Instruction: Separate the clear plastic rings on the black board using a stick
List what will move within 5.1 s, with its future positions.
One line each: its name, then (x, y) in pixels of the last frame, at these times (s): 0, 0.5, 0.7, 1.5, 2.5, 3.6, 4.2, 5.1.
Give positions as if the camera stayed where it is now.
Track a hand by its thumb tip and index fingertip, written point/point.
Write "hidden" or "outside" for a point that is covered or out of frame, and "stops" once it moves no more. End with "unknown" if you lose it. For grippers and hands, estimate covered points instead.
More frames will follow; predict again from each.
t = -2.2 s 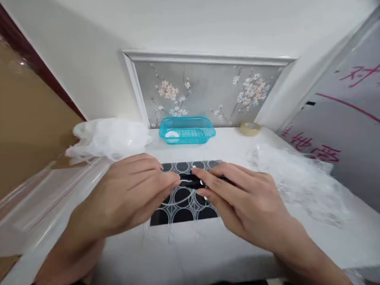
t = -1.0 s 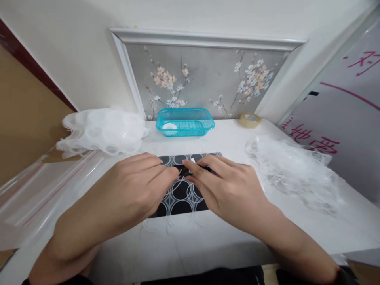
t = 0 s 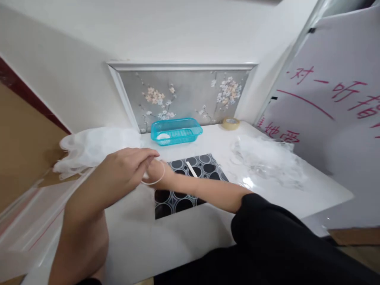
blue-handled thread snips: (134, 194) (122, 194) stops
white stick with black tip: (192, 169) (228, 144) (252, 147) (255, 150) (207, 160) (206, 180) (217, 147) (230, 124)
bunch of clear plastic rings: (152, 171) (200, 182) (199, 183) (223, 166) hidden hidden hidden (201, 165)
left hand: (151, 160)/(160, 157) (205, 173)/(199, 178) (202, 181)/(197, 182) (212, 167)/(208, 159) (210, 205)/(200, 186) (210, 202)/(200, 185) (198, 175)/(192, 159) unknown

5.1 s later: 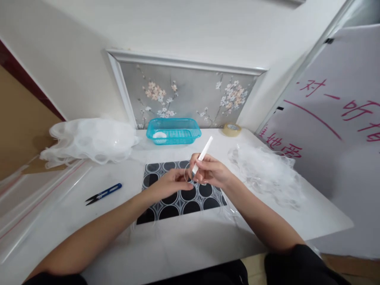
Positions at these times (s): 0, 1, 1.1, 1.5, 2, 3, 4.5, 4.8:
white stick with black tip: (202, 155) (177, 159) (185, 160) (186, 173) (184, 184) (199, 158) (188, 169) (181, 163)
bunch of clear plastic rings: (190, 174) (168, 173) hidden hidden hidden (186, 169) (181, 186) hidden
right hand: (195, 161)/(193, 168) (178, 157)/(173, 161) (176, 163)/(171, 166) (170, 179)/(167, 180) (171, 186)/(166, 188) (188, 159)/(188, 160) (182, 176)/(181, 180) (163, 171)/(160, 173)

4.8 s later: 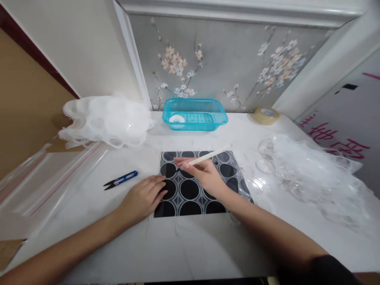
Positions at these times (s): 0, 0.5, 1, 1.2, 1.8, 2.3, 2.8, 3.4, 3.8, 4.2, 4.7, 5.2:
white stick with black tip: (205, 158) (185, 168) (174, 186) (224, 123) (238, 140) (263, 170) (294, 203) (302, 139) (311, 132) (249, 142) (250, 151) (254, 156)
bunch of clear plastic rings: hidden hidden hidden hidden (248, 175) (232, 156) (234, 165) (238, 154) (245, 152) (216, 142) (173, 110) (174, 118)
left hand: (165, 189)/(167, 183) (164, 200)/(167, 190) (163, 200)/(167, 189) (162, 200)/(165, 191) (226, 171)/(233, 163) (223, 142)/(225, 143) (223, 146)/(232, 145) (223, 147)/(207, 134) (223, 148)/(217, 142) (211, 146)/(209, 144) (178, 119)/(174, 107) (171, 121)/(175, 118)
right hand: (183, 165)/(179, 167) (165, 176)/(163, 176) (170, 172)/(164, 170) (198, 130)/(196, 132) (262, 157)/(236, 150) (250, 199)/(242, 207) (255, 238)/(241, 245) (303, 138)/(259, 135) (327, 126)/(290, 142) (231, 163)/(222, 162) (233, 153)/(226, 158) (238, 155)/(228, 160)

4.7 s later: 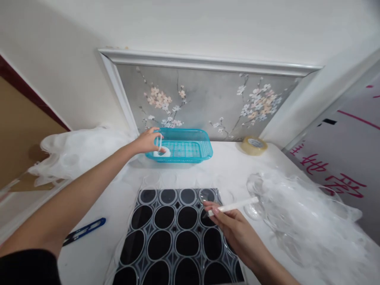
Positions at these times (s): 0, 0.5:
white stick with black tip: (233, 207) (241, 208)
left hand: (164, 154)/(162, 140) (158, 154)/(164, 150)
right hand: (214, 208)/(207, 211) (222, 206)/(213, 208)

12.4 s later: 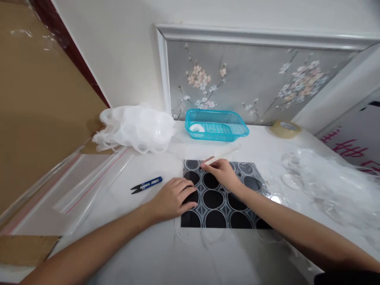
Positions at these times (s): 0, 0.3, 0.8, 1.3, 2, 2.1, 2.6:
white stick with black tip: (218, 156) (312, 184) outside (257, 193) hidden hidden outside
clear plastic sheet of ring cutouts: (221, 196) (221, 196) (219, 193) (220, 180) (337, 77) (338, 97) (236, 174)
left hand: (196, 200)/(196, 188) (199, 229)/(199, 204) (307, 234)/(319, 235) (374, 117)/(354, 123) unknown
right hand: (203, 165)/(202, 167) (276, 191)/(272, 195) outside (249, 190)/(260, 187) unknown

